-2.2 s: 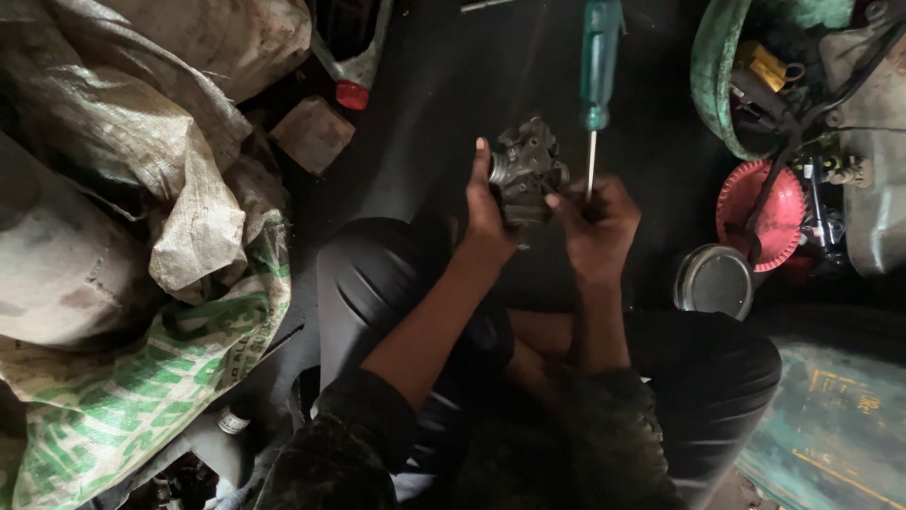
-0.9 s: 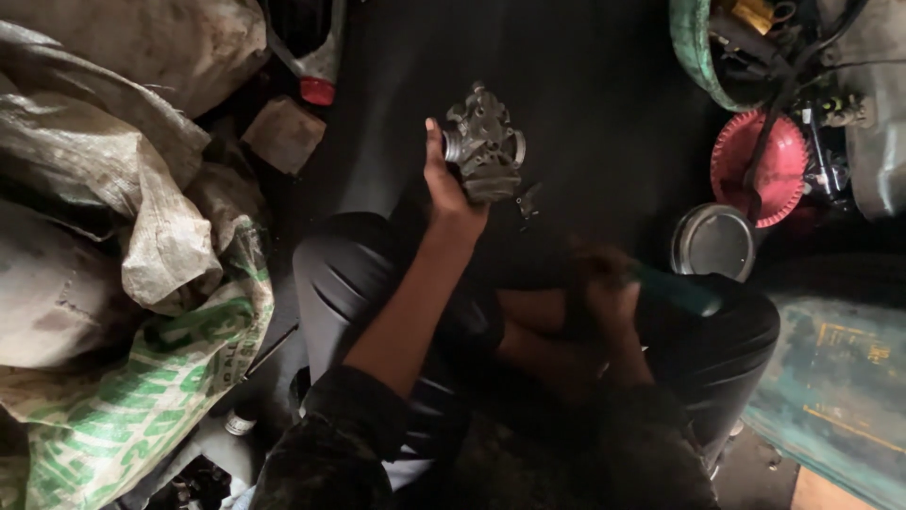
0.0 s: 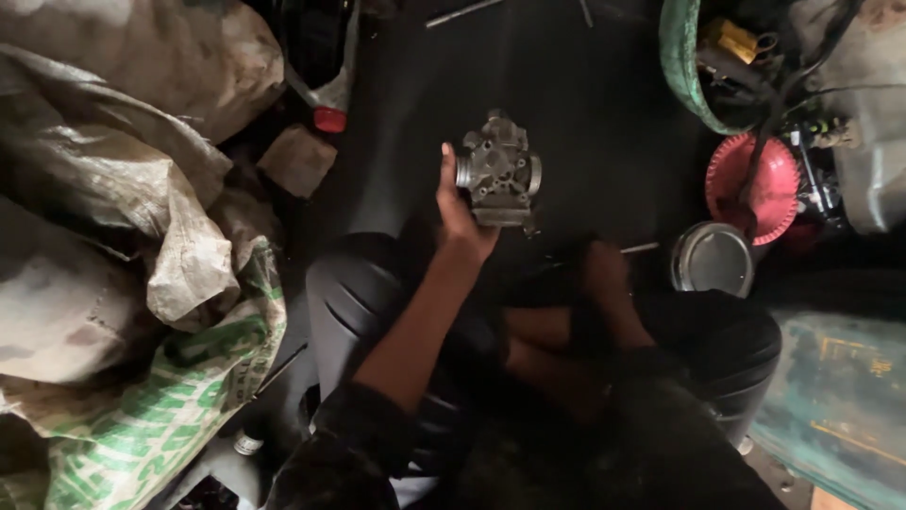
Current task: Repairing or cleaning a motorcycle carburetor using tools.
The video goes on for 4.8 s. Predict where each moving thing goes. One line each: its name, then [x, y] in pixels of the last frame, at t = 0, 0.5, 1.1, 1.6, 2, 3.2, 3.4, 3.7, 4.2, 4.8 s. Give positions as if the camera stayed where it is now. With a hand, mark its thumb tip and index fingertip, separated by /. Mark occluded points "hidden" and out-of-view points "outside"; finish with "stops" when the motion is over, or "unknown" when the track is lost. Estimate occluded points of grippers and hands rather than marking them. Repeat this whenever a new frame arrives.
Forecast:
metal carburetor: [498, 173] [520, 189] [519, 207] [519, 203] [531, 194] [535, 193] [541, 189] [532, 185] [539, 182] [531, 180]
green-handled screwdriver: [587, 256] [550, 263] stops
left hand: [439, 150]/[489, 145] [468, 151]/[519, 158] [489, 152]/[524, 171] [504, 158]/[506, 176] [523, 167]/[509, 150] [534, 173]/[512, 152] [541, 178]/[515, 149] [530, 173]/[489, 142] [547, 186]/[491, 138] [543, 185]/[490, 139]
right hand: [585, 259]/[590, 256] [600, 205]/[602, 197] [540, 203]/[535, 168] [531, 205]/[571, 189] [581, 201]/[602, 184] [576, 258]/[590, 212] [613, 213]/[599, 230] [548, 226]/[576, 199] [601, 213]/[597, 239] [555, 230]/[581, 204]

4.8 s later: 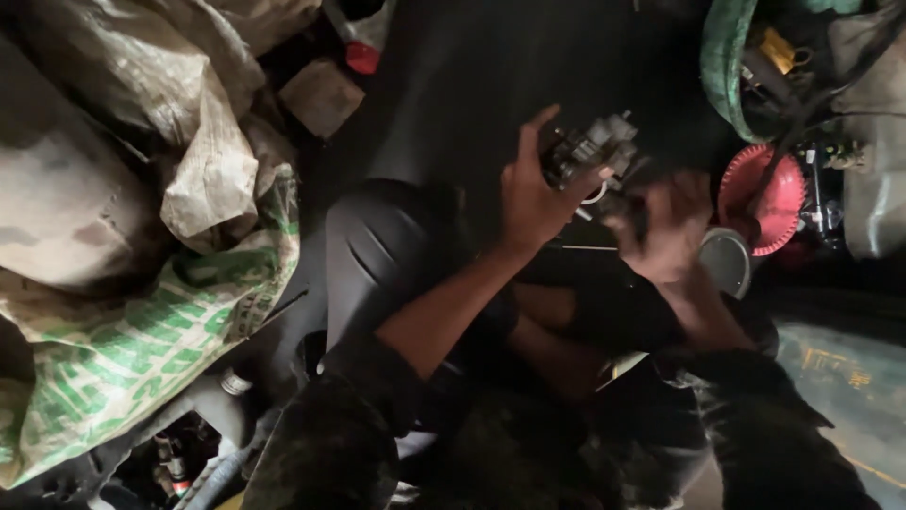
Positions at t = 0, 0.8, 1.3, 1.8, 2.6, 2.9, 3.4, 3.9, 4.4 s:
metal carburetor: [595, 162] [598, 172] [604, 179] [609, 190] [606, 199] [585, 183] [578, 169] [585, 176] [579, 180]
left hand: [609, 169]/[557, 109] [603, 168]/[558, 110] [613, 172]/[566, 112] [614, 183]/[570, 112] [621, 187]/[574, 123] [590, 163]/[558, 123] [578, 143]/[553, 124] [588, 153]/[558, 128] [588, 159]/[557, 132]
right hand: [604, 219]/[634, 196] [604, 230]/[621, 217] [601, 224]/[642, 188] [593, 262]/[598, 276] [625, 252]/[587, 284] [604, 228]/[638, 193] [609, 215]/[620, 210] [630, 194]/[598, 237] [586, 205]/[590, 212]

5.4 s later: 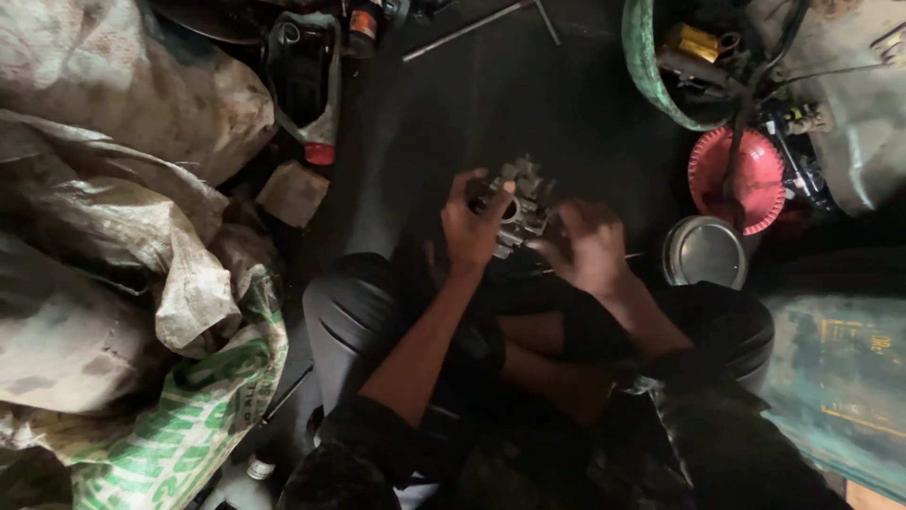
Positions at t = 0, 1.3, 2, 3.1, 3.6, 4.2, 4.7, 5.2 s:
metal carburetor: [518, 207] [554, 209] [495, 192] [480, 210] stops
green-handled screwdriver: [544, 271] [544, 271] [544, 271] [755, 228] [668, 214] [609, 195] [614, 199] [466, 132]
left hand: [510, 184]/[488, 173] [550, 250]/[531, 147] [502, 197]/[465, 156] [692, 260]/[681, 258] [656, 245]/[642, 250] [627, 220]/[609, 220] [572, 228]/[567, 224] [458, 183]/[455, 181]
right hand: [540, 225]/[554, 213] [559, 260]/[581, 226] [590, 225]/[579, 251] [829, 209]/[797, 200] [755, 139]/[700, 157] [654, 127]/[622, 143] [693, 139]/[693, 130] [569, 122]/[565, 123]

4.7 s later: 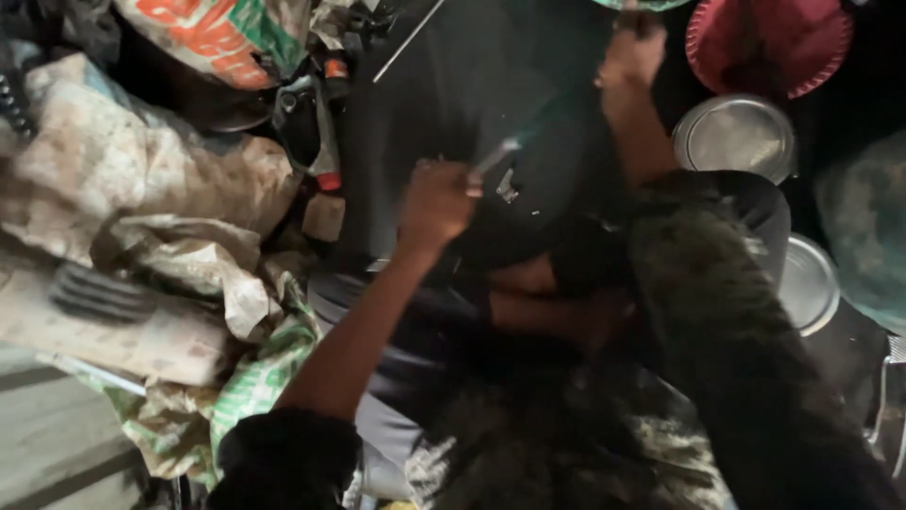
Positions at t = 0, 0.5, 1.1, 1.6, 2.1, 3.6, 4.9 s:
green-handled screwdriver: [507, 147] [380, 142] [385, 124] [390, 164] [448, 187] [447, 184] [458, 189]
metal T-handle wrench: [413, 35] [413, 35] outside [505, 157] [517, 206] [554, 233] [545, 254]
left hand: [471, 189]/[473, 186] [388, 187]/[389, 186] [393, 167]/[402, 157] [395, 173]/[406, 171] [457, 199]/[464, 195] [453, 188]/[455, 189] [457, 191]/[464, 190]
right hand: [620, 43]/[620, 33] [495, 88]/[494, 90] [454, 76]/[460, 60] [541, 227]/[529, 218] [565, 282]/[561, 266] [612, 311]/[612, 291] [611, 317]/[616, 312]

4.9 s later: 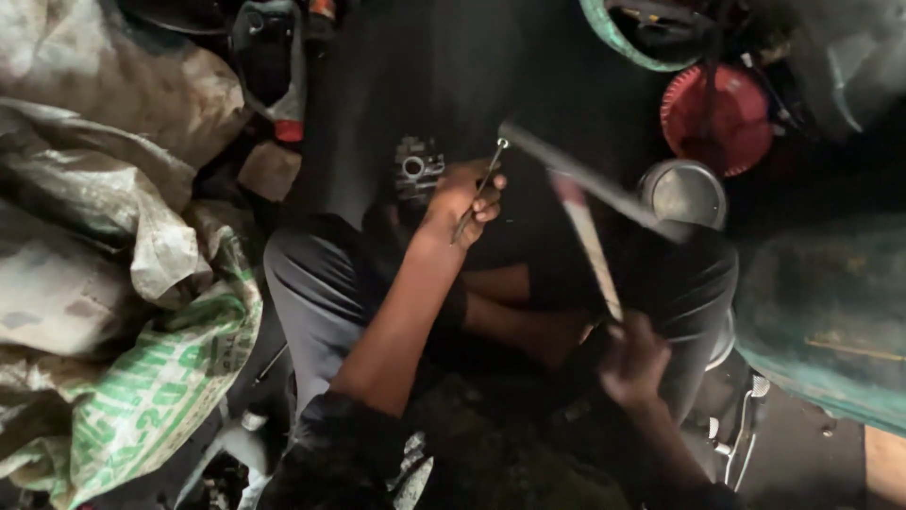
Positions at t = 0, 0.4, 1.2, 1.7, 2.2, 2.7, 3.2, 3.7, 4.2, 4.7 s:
green-handled screwdriver: [493, 164] [482, 161] [478, 148] [473, 144] [465, 157] [502, 170] [480, 153] [534, 233] [538, 219] [559, 232]
metal T-handle wrench: [589, 248] [703, 281] [540, 246] [589, 225] [571, 115] [560, 128] stops
left hand: [486, 167]/[493, 169] [466, 164]/[485, 161] [470, 165]/[488, 168] [462, 162]/[479, 170] [456, 178]/[471, 189] [478, 218]/[486, 238] [472, 153]/[496, 169] [441, 153]/[481, 179] [478, 173]/[515, 194] [498, 183]/[528, 215]
right hand: [614, 320]/[614, 317] [614, 312]/[595, 305] [566, 287]/[570, 302] [580, 285]/[583, 304] [583, 184]/[590, 190] [543, 83]/[533, 83] [627, 266]/[644, 250] [638, 309]/[653, 305] [641, 305]/[656, 302] [653, 316]/[671, 309]

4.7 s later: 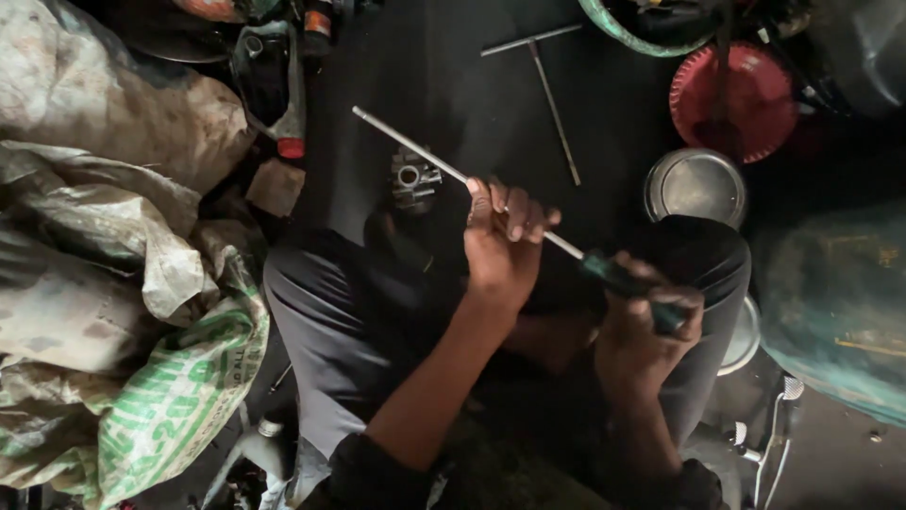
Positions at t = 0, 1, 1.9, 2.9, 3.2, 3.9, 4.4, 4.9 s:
metal carburetor: [413, 180] [416, 166] [472, 211] [481, 223] [484, 224] stops
green-handled screwdriver: [531, 224] [623, 152] [622, 163] [549, 206] [540, 204] [551, 204] [594, 216] [551, 211]
left hand: [468, 182]/[500, 210] [425, 158]/[407, 151] [485, 219]/[456, 188] [498, 235]/[478, 201] stops
right hand: [631, 299]/[651, 290] [648, 173]/[679, 142] [603, 157]/[637, 132] [666, 169]/[619, 178] [657, 168]/[605, 178] [683, 178]/[614, 170] [733, 186]/[693, 191] [658, 159]/[617, 171]

